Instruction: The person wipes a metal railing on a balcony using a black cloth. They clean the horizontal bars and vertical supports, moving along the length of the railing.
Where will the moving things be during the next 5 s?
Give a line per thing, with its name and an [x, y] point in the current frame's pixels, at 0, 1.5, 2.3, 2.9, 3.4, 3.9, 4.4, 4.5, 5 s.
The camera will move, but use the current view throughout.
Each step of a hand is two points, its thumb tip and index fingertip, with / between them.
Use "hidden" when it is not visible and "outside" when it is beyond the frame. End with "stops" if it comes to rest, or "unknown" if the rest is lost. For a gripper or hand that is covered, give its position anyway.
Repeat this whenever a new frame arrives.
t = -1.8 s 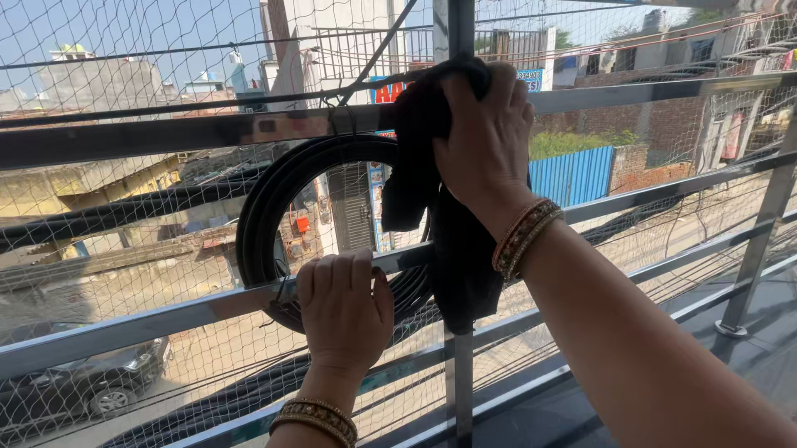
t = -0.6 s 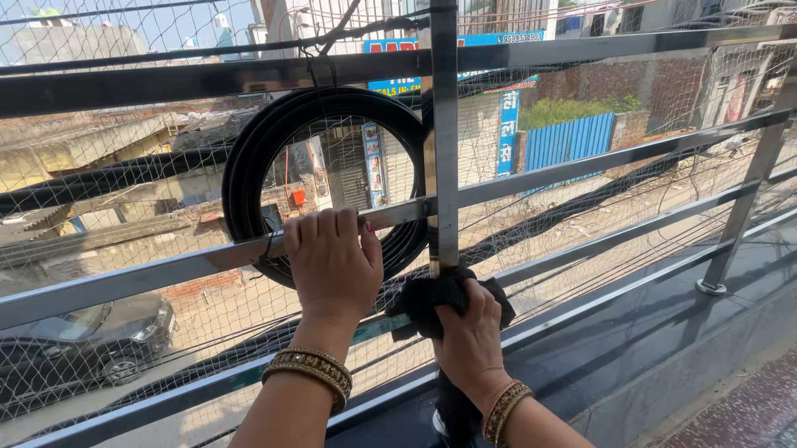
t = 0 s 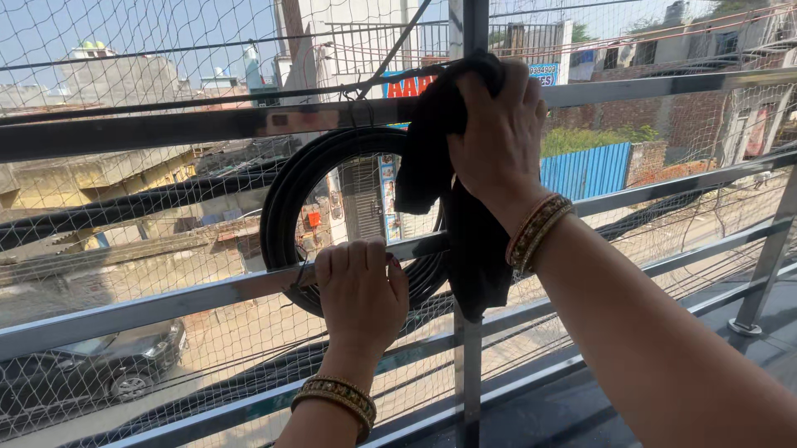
black cloth: [458, 187] outside [480, 197] [472, 313] [498, 136] [434, 137] [470, 168] [471, 182] [477, 349]
left hand: [392, 261]/[382, 249] [410, 246]/[382, 247] [385, 276]/[378, 246] [390, 273]/[385, 251] [388, 273]/[382, 258] [393, 283]/[388, 264] [398, 284]/[381, 253] [392, 284]/[378, 253] [389, 284]/[378, 256]
right hand: [453, 137]/[458, 89] outside [479, 153]/[498, 106] [473, 329]/[479, 293] [504, 70]/outside [415, 98]/[406, 40] [473, 88]/[481, 23] [474, 104]/[490, 37] [466, 331]/[470, 316]

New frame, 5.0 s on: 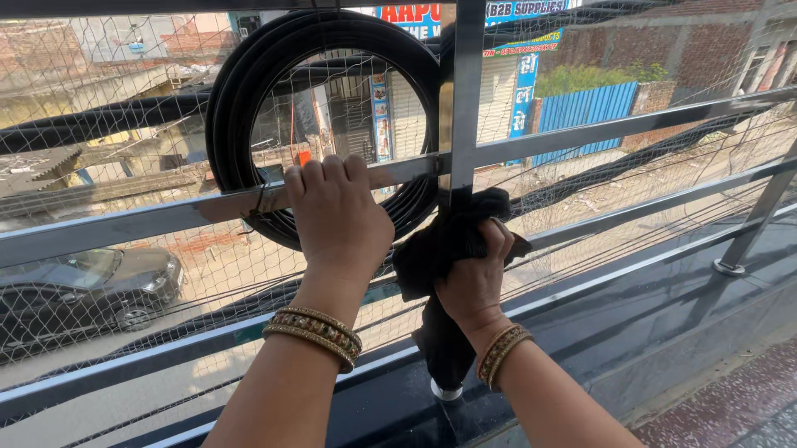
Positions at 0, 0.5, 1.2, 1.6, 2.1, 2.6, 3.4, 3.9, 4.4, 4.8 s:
black cloth: [446, 274] [451, 378] [477, 278] [521, 270] [573, 257] [492, 290] [543, 284] [586, 273] [600, 273] [575, 288]
left hand: [358, 204]/[348, 175] [368, 228]/[349, 153] [459, 257]/[424, 243] [463, 268]/[429, 262] [464, 265]/[430, 265] [482, 273]/[442, 256] [436, 299]/[405, 271] [442, 290]/[418, 267] [432, 306]/[394, 304] [453, 309]/[413, 304]
right hand: [436, 257]/[441, 242] [467, 392]/[466, 367] [470, 273]/[464, 252] [518, 252]/[516, 228] [572, 228]/[571, 206] [496, 259]/[492, 235] [550, 251]/[546, 220] [592, 243]/[593, 208] [605, 235]/[594, 215] [585, 254]/[574, 228]

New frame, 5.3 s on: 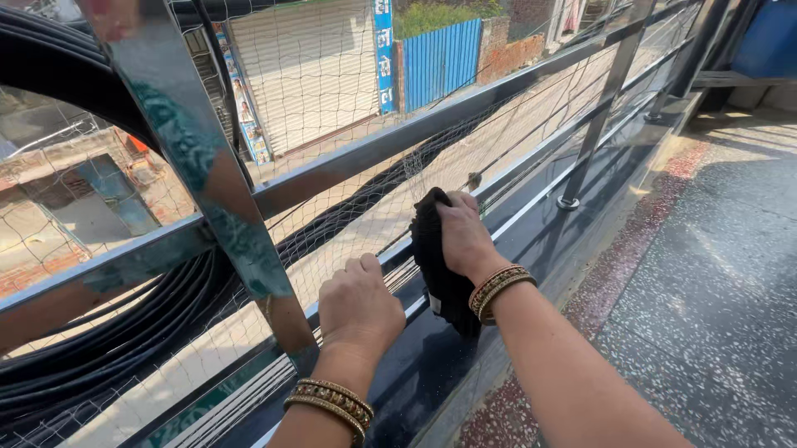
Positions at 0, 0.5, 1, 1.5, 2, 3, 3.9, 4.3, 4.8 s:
black cloth: [438, 264] [403, 296] [406, 286] [413, 276] [371, 293] [479, 195] [511, 156] [498, 151] [456, 199]
left hand: [379, 293]/[367, 276] [383, 292]/[371, 270] [377, 283]/[366, 264] [382, 277]/[360, 248] [283, 329]/[252, 306] [392, 217]/[385, 207] [388, 198]/[388, 195] [417, 193]/[414, 183] [376, 187]/[359, 184]
right hand: [443, 227]/[429, 207] [402, 258]/[394, 230] [395, 250]/[386, 217] [405, 239]/[394, 210] [372, 253]/[353, 230] [482, 164]/[471, 137] [509, 122]/[502, 107] [499, 134]/[488, 117] [452, 173]/[442, 151]

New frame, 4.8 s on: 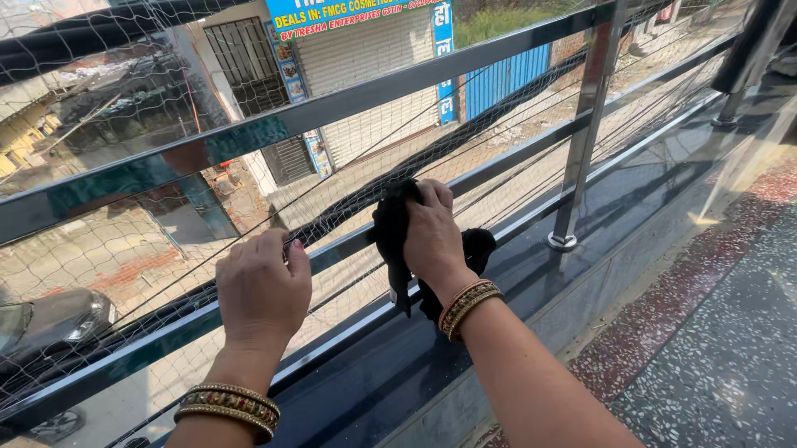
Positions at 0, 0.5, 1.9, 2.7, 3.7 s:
black cloth: [411, 251] [437, 295] [363, 356] [520, 253] [474, 291]
left hand: [301, 248]/[290, 242] [309, 243]/[299, 269] [304, 243]/[292, 264] [297, 238]/[282, 265] [291, 245]/[278, 275]
right hand: [408, 224]/[398, 200] [411, 325]/[402, 298] [361, 326]/[355, 320] [526, 219]/[517, 200] [422, 286]/[414, 263]

